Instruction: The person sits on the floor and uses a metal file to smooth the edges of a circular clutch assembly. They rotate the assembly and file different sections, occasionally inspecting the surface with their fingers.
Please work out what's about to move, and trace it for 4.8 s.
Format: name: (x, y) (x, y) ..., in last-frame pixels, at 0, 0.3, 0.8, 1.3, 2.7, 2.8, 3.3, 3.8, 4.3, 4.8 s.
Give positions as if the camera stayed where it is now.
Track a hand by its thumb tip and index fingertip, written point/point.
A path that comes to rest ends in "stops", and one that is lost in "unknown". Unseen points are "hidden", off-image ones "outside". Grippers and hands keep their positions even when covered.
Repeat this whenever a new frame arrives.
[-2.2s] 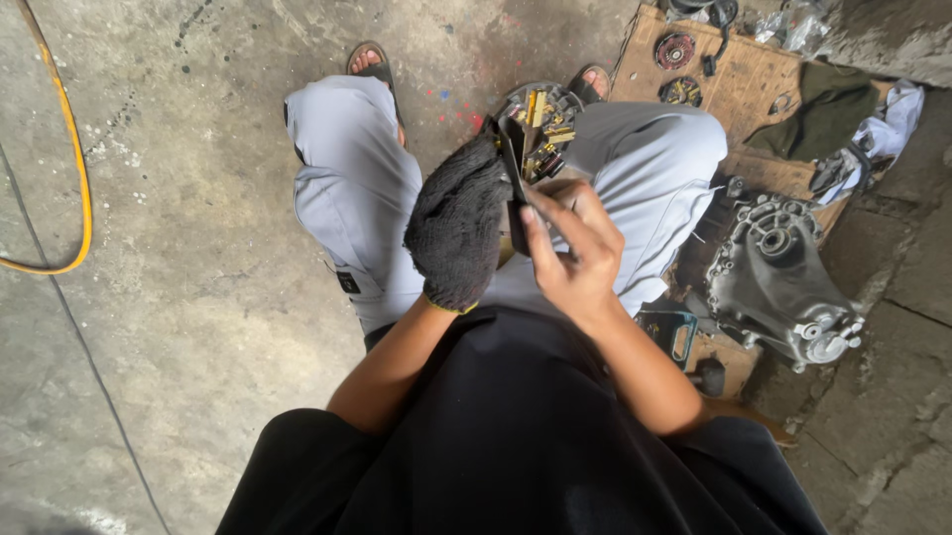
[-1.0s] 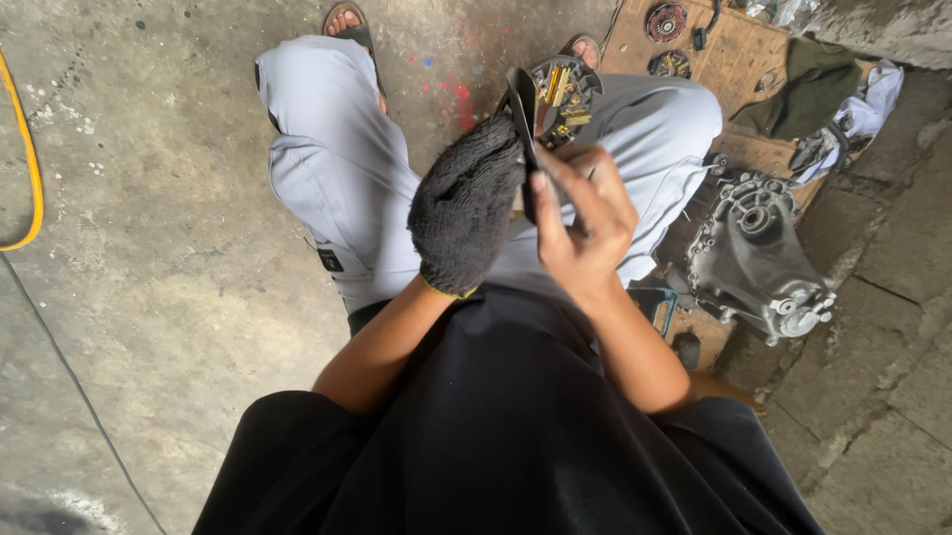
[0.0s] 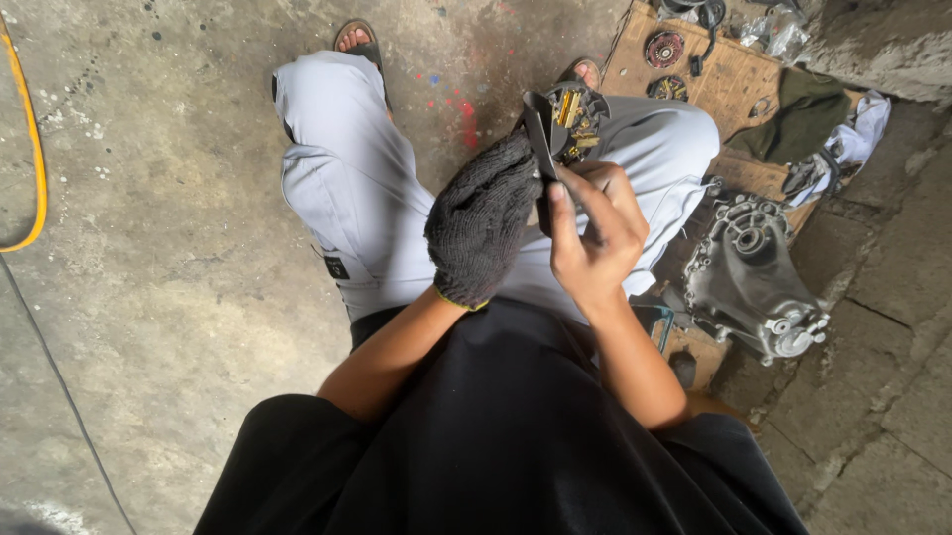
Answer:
round assembly with brass holders and springs: (570, 123) (560, 115) (566, 108) (568, 113) (570, 101) (565, 92) (554, 87) (573, 103) (570, 98) (581, 98)
folded gray sandpaper: (543, 156) (540, 175) (542, 151) (536, 141) (542, 134) (539, 135) (538, 136) (548, 131) (547, 144) (552, 130)
left hand: (516, 197)/(514, 173) (527, 192)/(528, 167) (522, 176)/(523, 151) (515, 179)/(514, 152) (523, 174)/(521, 146) (510, 166)/(514, 144) (513, 168)/(514, 136) (522, 176)/(523, 151) (521, 166)/(524, 138) (532, 160)/(530, 137)
right hand: (556, 189)/(559, 172) (554, 193)/(559, 174) (553, 181)/(556, 154) (547, 174)/(550, 146) (557, 164)/(557, 142) (555, 164)/(558, 141) (554, 162)/(555, 137) (560, 167)/(564, 141) (560, 173)/(561, 146) (568, 163)/(567, 135)

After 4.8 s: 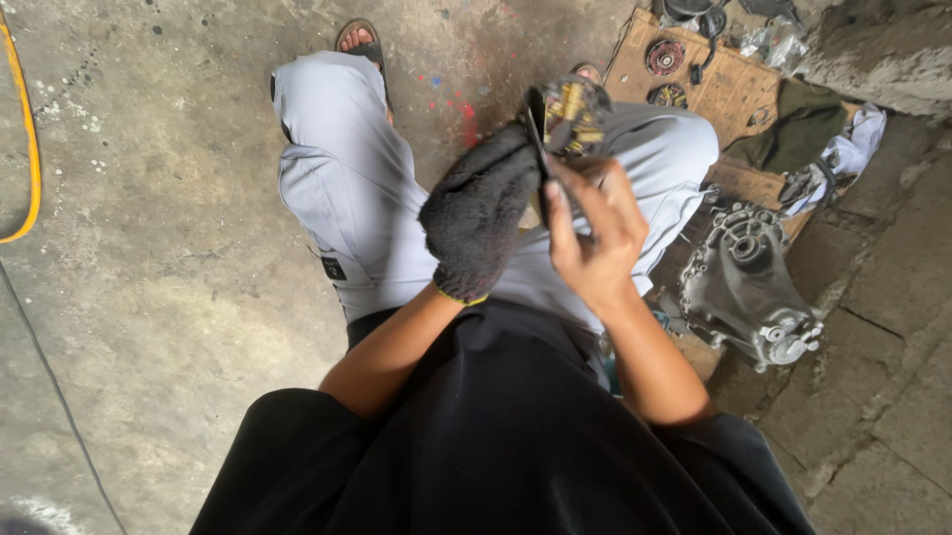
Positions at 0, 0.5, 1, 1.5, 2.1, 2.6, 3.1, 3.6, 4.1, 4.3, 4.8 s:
round assembly with brass holders and springs: (568, 120) (573, 123) (548, 113) (602, 181) (612, 189) (607, 188) (605, 173) (588, 147) (584, 152) (576, 152) (572, 143)
folded gray sandpaper: (540, 152) (540, 148) (523, 150) (665, 179) (662, 184) (657, 186) (621, 167) (557, 160) (543, 156) stops
left hand: (521, 180)/(518, 157) (520, 185)/(521, 160) (505, 178)/(505, 157) (544, 205)/(547, 181) (572, 218)/(565, 181) (565, 205)/(565, 173) (558, 192)/(553, 164) (537, 189)/(535, 165) (540, 202)/(549, 178) (537, 202)/(541, 174) (532, 187)/(528, 158)
right hand: (556, 184)/(555, 157) (553, 185)/(554, 160) (537, 183)/(539, 160) (685, 186)/(674, 198) (682, 201)/(669, 188) (675, 201)/(663, 187) (635, 201)/(645, 192) (567, 198)/(572, 173) (559, 202)/(559, 172) (556, 205)/(556, 178) (560, 198)/(561, 173)

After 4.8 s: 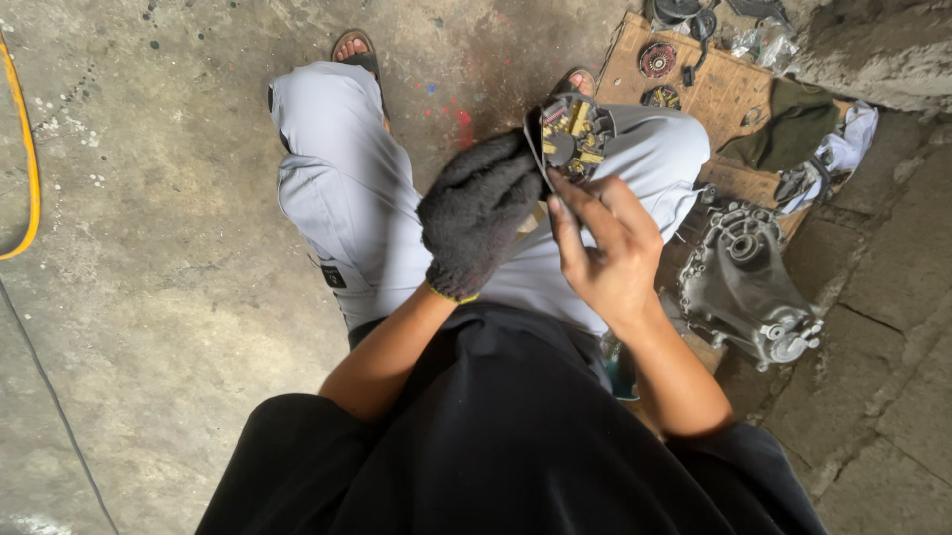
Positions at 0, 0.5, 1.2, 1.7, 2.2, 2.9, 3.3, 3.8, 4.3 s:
round assembly with brass holders and springs: (571, 141) (592, 141) (572, 124) (569, 114) (584, 131) (571, 131) (586, 152) (589, 156) (592, 170)
folded gray sandpaper: (537, 156) (562, 159) (547, 150) (544, 143) (542, 131) (520, 143) (688, 85) (731, 145) (706, 204)
left hand: (532, 187)/(527, 157) (542, 197)/(538, 168) (545, 198)/(554, 169) (532, 185)/(528, 155) (535, 199)/(535, 176) (520, 181)/(521, 159) (530, 175)/(523, 146) (532, 170)/(532, 142) (528, 163)/(532, 132)
right hand: (560, 197)/(561, 172) (575, 191)/(578, 171) (573, 198)/(572, 163) (569, 194)/(571, 162) (564, 193)/(566, 160) (559, 197)/(560, 169) (703, 128)/(695, 115) (704, 168)/(718, 118) (642, 190)/(670, 168)

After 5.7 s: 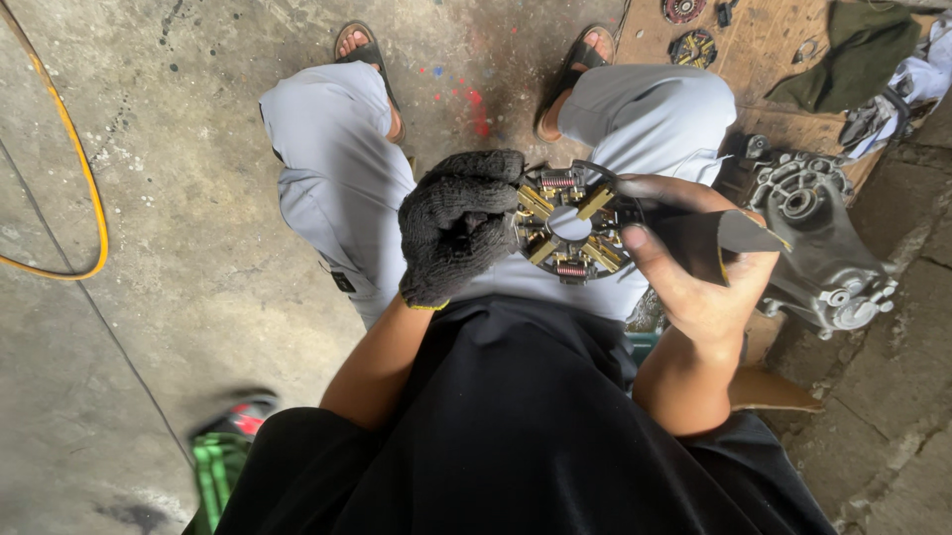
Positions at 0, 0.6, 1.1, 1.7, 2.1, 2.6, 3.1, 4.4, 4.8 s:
round assembly with brass holders and springs: (571, 221) (566, 225) (566, 225) (557, 201) (536, 171) (518, 147) (525, 149) (527, 160) (530, 156)
folded gray sandpaper: (714, 244) (706, 249) (708, 247) (710, 209) (547, 189) (479, 172) (472, 158) stops
left hand: (514, 222)/(510, 195) (512, 230)/(506, 204) (514, 236)/(503, 203) (503, 215)/(494, 190) (492, 207)/(476, 178) (481, 200)/(472, 173) stops
right hand: (630, 228)/(644, 192) (621, 237)/(635, 194) (622, 236)/(639, 192) (655, 227)/(716, 162) (558, 213)/(569, 190) (496, 210)/(487, 176) (495, 205)/(486, 171) (498, 214)/(489, 177) (492, 214)/(485, 178)

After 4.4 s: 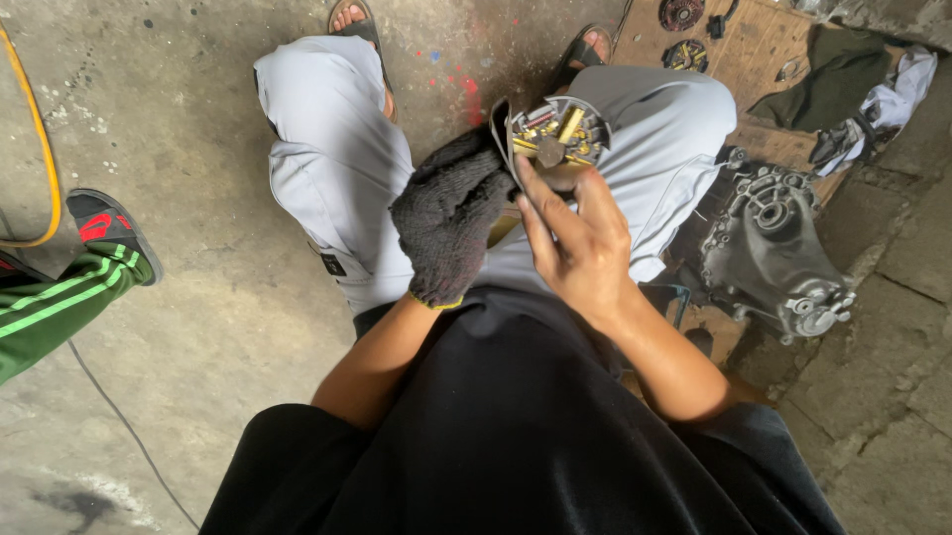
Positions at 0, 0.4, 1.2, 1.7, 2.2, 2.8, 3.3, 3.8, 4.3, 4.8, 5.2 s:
round assembly with brass holders and springs: (556, 143) (555, 141) (560, 133) (552, 136) (541, 131) (546, 128) (547, 128) (547, 134) (543, 135) (556, 137) (531, 121)
folded gray sandpaper: (506, 144) (500, 141) (503, 131) (496, 137) (489, 140) (490, 137) (489, 131) (488, 136) (486, 144) (488, 135) (496, 158)
left hand: (503, 175)/(501, 146) (496, 178)/(493, 151) (496, 170)/(488, 140) (494, 167)/(486, 138) (483, 165)/(473, 130) (482, 164)/(481, 134) (483, 163)/(480, 136) (481, 178)/(478, 155) (481, 172)/(479, 150) (483, 175)/(480, 149) (470, 162)/(461, 134)
right hand: (521, 196)/(521, 156) (516, 195)/(517, 156) (521, 187)/(519, 148) (516, 190)/(514, 152) (509, 196)/(504, 156) (511, 194)/(507, 147) (507, 192)/(505, 146) (504, 194)/(502, 150) (506, 203)/(503, 158) (505, 193)/(505, 151) (515, 205)/(517, 173)

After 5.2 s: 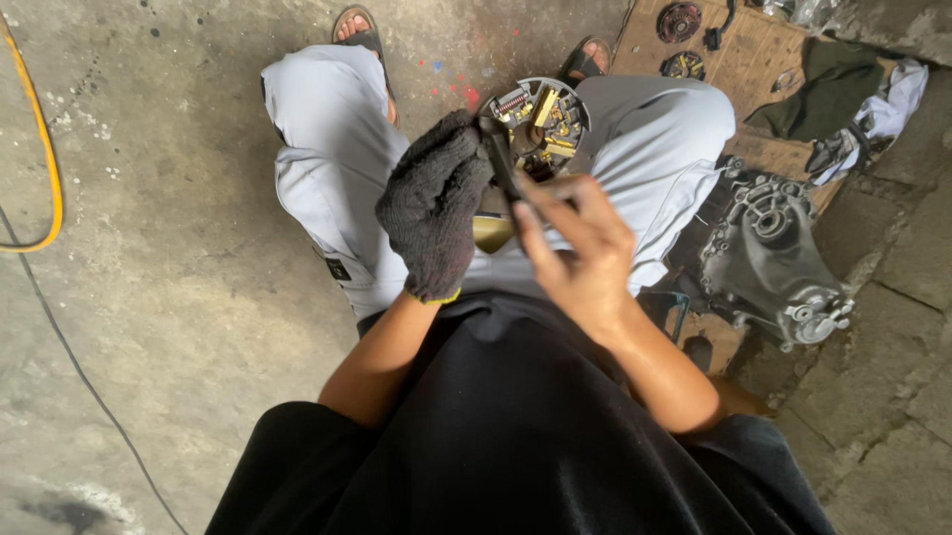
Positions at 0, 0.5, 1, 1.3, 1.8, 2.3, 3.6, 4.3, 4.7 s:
round assembly with brass holders and springs: (537, 128) (554, 166) (563, 162) (560, 163) (561, 161) (575, 159) (572, 165) (567, 176) (564, 185)
folded gray sandpaper: (503, 163) (713, 171) (613, 211) (581, 225) (534, 230) (573, 233) (593, 217) (593, 210) (602, 210)
left hand: (477, 167)/(468, 140) (480, 187)/(472, 150) (510, 185)/(504, 136) (513, 197)/(504, 139) (509, 201)/(502, 150) (534, 192)/(509, 152) (537, 200)/(518, 161) (540, 197)/(526, 156) (535, 201)/(522, 152)
right hand: (521, 209)/(523, 178) (713, 183)/(729, 128) (602, 219)/(591, 161) (559, 198)/(537, 158) (553, 216)/(528, 179) (548, 210)/(575, 177) (576, 191)/(586, 173) (582, 200)/(586, 171) (564, 191)/(578, 174)

